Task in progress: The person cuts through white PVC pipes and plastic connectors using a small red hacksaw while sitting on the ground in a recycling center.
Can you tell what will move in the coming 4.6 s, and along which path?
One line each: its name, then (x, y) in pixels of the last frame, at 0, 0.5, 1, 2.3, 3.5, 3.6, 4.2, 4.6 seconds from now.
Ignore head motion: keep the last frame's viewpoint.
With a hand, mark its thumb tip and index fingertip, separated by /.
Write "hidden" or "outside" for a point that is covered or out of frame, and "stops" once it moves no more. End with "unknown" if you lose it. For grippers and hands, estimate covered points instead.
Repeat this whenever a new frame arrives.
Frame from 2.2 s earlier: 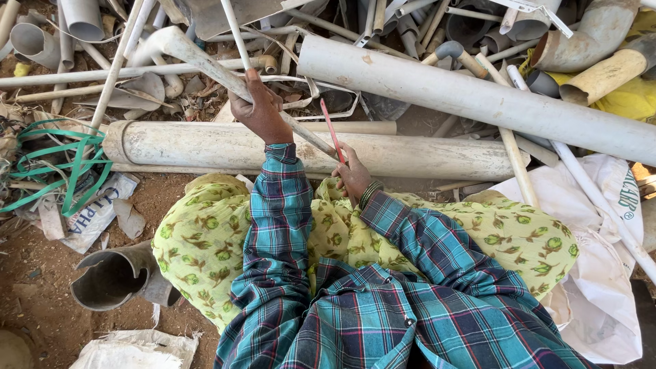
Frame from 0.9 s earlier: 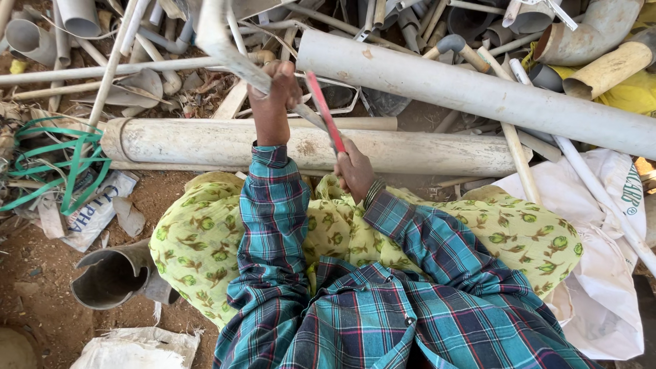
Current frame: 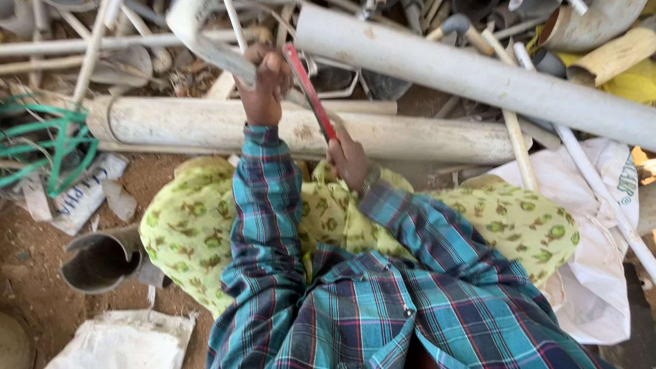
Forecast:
bent L-shaped grey-white PVC pipe: (220, 56) (220, 62) (227, 61) (219, 59) (209, 62) (209, 63) (196, 62) (189, 61)
small red hacksaw: (311, 94) (334, 111) (338, 118) (315, 107) (337, 115) stops
left hand: (272, 60)/(277, 74) (272, 63)/(277, 73) (275, 59)/(280, 71) (278, 59)/(284, 68) (273, 65)/(277, 77) (273, 63)/(276, 75) (253, 56)/(262, 67) (242, 52)/(255, 60)
right hand: (332, 141)/(332, 123) (341, 144)/(344, 133) (341, 147)/(347, 138) (322, 153)/(325, 141) (336, 150)/(336, 141) (333, 150)/(331, 149) (332, 151)/(332, 146) (330, 151)/(328, 151)

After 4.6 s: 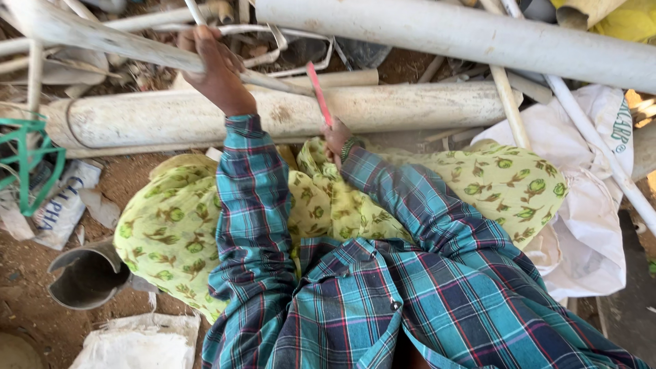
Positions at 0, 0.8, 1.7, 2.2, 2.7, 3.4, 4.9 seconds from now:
bent L-shaped grey-white PVC pipe: (144, 50) (157, 64) (158, 35) (184, 26) (152, 31) (155, 36) (178, 13)
small red hacksaw: (320, 95) (308, 85) (317, 91) (302, 77) (296, 77) (294, 80) (326, 95)
left hand: (201, 34)/(217, 42) (218, 43)/(232, 50) (219, 29)/(233, 35) (254, 30)/(266, 31) (223, 33)/(229, 30) (223, 29)/(229, 28) (250, 24)/(243, 20)
right hand: (316, 131)/(314, 132) (318, 126)/(316, 124) (322, 126)/(322, 118) (313, 121)/(309, 120) (314, 124)/(311, 125) (308, 125)/(306, 123) (324, 127)/(324, 123)

